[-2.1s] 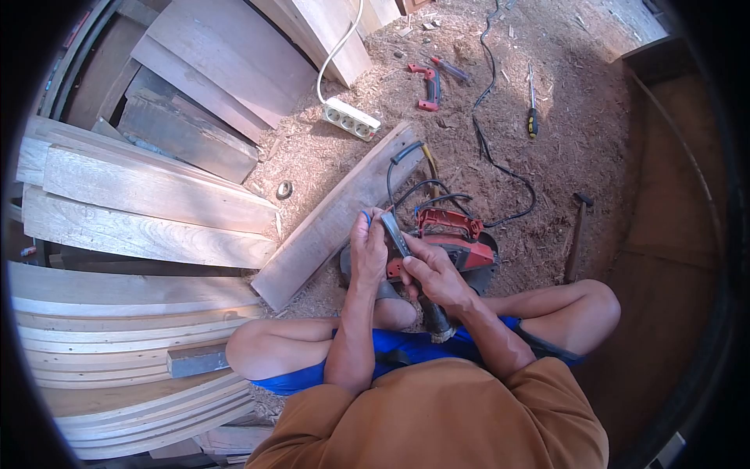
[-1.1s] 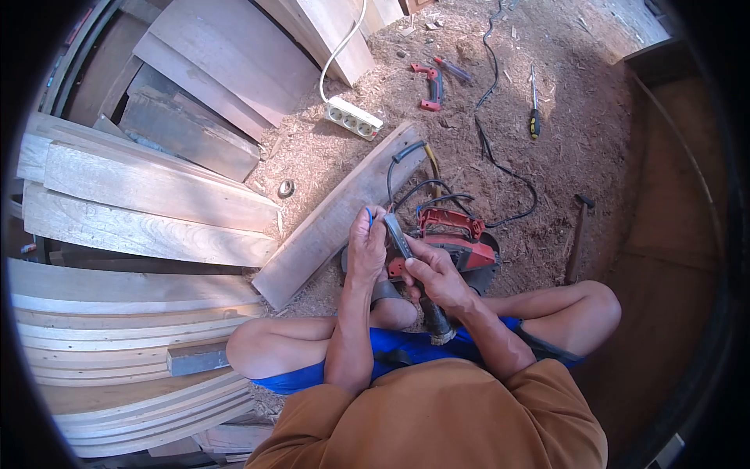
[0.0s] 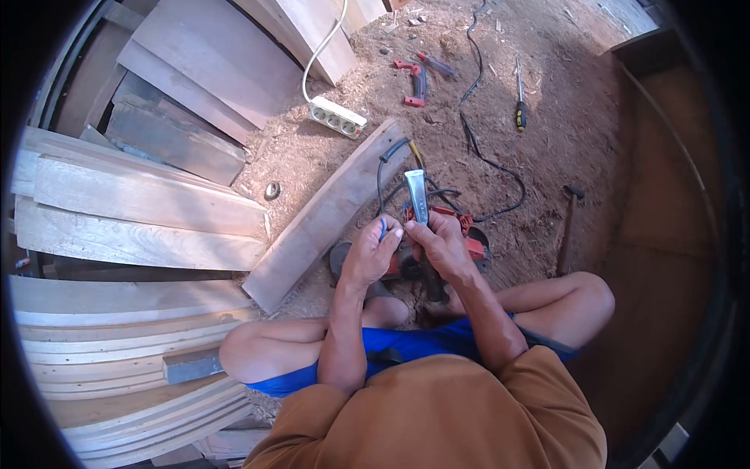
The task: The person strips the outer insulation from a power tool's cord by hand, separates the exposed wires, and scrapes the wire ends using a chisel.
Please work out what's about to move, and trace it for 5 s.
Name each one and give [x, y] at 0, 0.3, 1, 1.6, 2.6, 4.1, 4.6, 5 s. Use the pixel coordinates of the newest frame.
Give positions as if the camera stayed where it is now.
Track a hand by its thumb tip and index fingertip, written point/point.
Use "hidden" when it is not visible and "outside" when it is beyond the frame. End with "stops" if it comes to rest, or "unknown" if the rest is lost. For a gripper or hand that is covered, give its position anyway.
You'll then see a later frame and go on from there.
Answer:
steel chisel with dark handle: [422, 218] [423, 253] [426, 229] [394, 251] [393, 252] [426, 219] [429, 240] [416, 239]
left hand: [401, 231]/[401, 237] [403, 233]/[404, 238] [392, 221]/[395, 224] [372, 213]/[375, 216] [373, 215]/[375, 217] [406, 232]/[404, 234] [409, 232]/[410, 235] [383, 218]/[385, 221]
right hand: [409, 225]/[410, 233] [412, 226]/[410, 236] [423, 230]/[412, 218] [399, 262]/[388, 228] [397, 264]/[385, 228] [412, 223]/[414, 228] [418, 219]/[413, 226] [418, 241]/[412, 212]

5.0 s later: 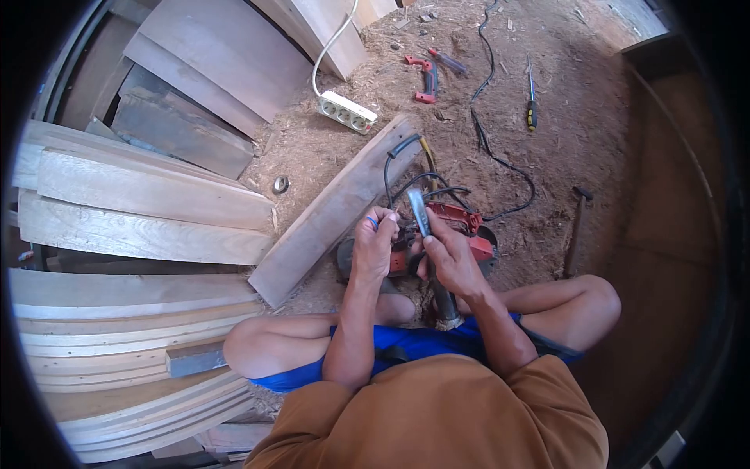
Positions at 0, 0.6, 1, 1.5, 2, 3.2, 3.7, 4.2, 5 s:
steel chisel with dark handle: [427, 237] [406, 249] [406, 249] [416, 242] [434, 216] [436, 216] [434, 216] [435, 214] [404, 248]
left hand: [393, 214]/[395, 218] [384, 211]/[386, 214] [384, 214]/[387, 215] [391, 216]/[394, 218] [410, 231]/[412, 238] [413, 232]/[415, 235] [415, 232]/[413, 235] [408, 223]/[408, 228] [384, 210]/[386, 213]
right hand: [428, 239]/[423, 210] [412, 258]/[395, 225] [410, 258]/[393, 231] [418, 249]/[404, 225] [423, 219]/[423, 228] [423, 222]/[421, 223] [420, 220]/[419, 224] [427, 216]/[420, 213] [409, 258]/[397, 225]

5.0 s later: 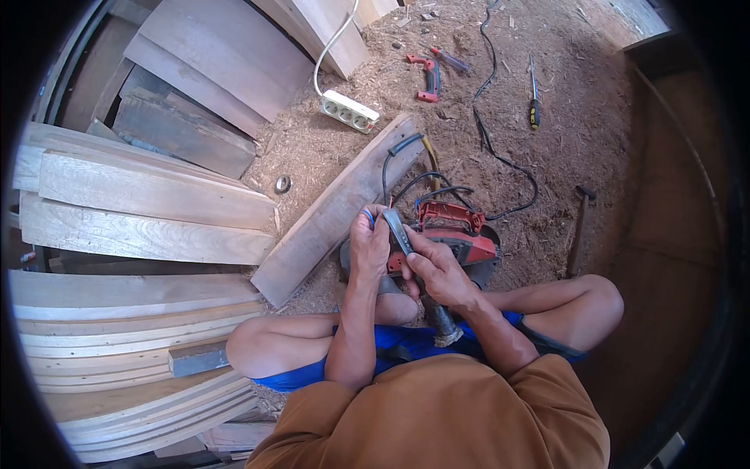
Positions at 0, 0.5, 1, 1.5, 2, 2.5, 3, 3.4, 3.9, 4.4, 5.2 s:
steel chisel with dark handle: [407, 249] [407, 249] [407, 248] [413, 247] [436, 225] [435, 247] [441, 231] [432, 232] [432, 231] [437, 227] [442, 225]
left hand: [386, 210]/[388, 213] [386, 211]/[387, 215] [385, 212]/[387, 215] [384, 212]/[386, 216] [404, 226]/[405, 234] [415, 233]/[418, 237] [411, 233]/[413, 236] [410, 240]/[413, 241] [411, 237]/[414, 239] [410, 234]/[414, 238] [411, 228]/[411, 230]
right hand: [411, 259]/[399, 225] [411, 258]/[395, 226] [411, 257]/[396, 226] [415, 255]/[400, 226] [423, 228]/[420, 228] [425, 230]/[422, 232] [426, 233]/[428, 229] [425, 240]/[430, 237] [424, 238]/[424, 234] [424, 233]/[419, 236] [428, 227]/[424, 230]

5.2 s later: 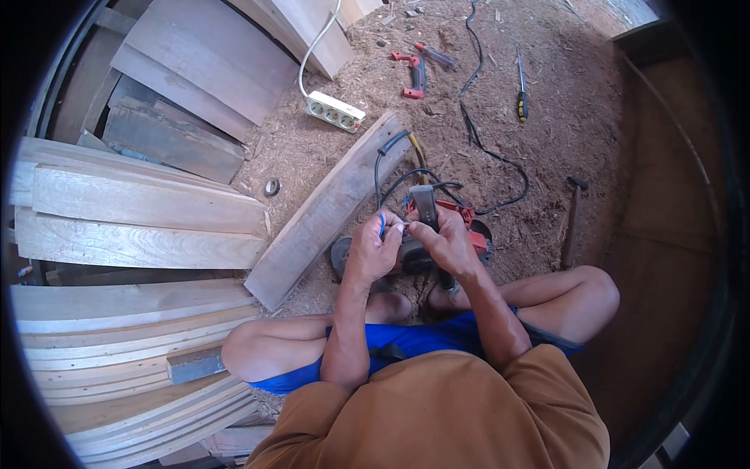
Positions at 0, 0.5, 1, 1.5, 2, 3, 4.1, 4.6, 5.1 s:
steel chisel with dark handle: [430, 222] [428, 221] [431, 214] [410, 242] [405, 254] [407, 255] [431, 224] [417, 224] [417, 224]
left hand: [398, 226]/[399, 227] [402, 233]/[403, 235] [396, 223]/[396, 226] [383, 212]/[384, 212] [387, 214]/[388, 216] [390, 218]/[389, 218] [395, 225]/[397, 229] [398, 232]/[401, 230] [401, 233]/[402, 229]
right hand: [415, 224]/[412, 227] [414, 229]/[411, 230] [417, 216]/[411, 216] [407, 235]/[396, 239] [400, 236]/[391, 249] [402, 236]/[395, 250] [412, 225]/[417, 215] [413, 234]/[418, 227] [412, 234]/[420, 229]

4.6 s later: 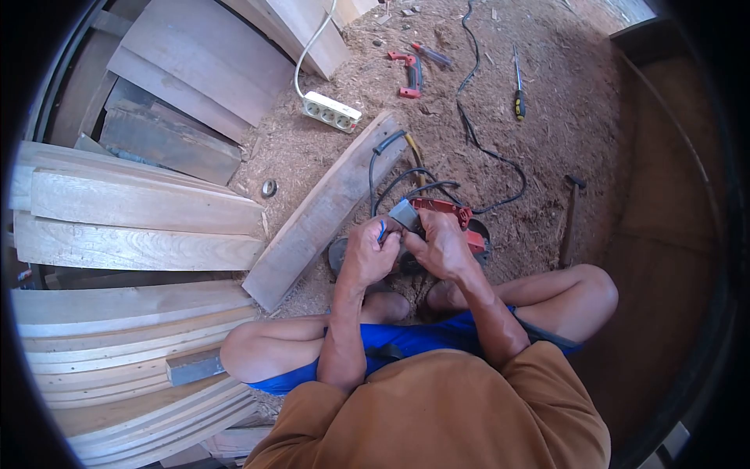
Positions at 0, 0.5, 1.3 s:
steel chisel with dark handle: [414, 224] [414, 225] [432, 220]

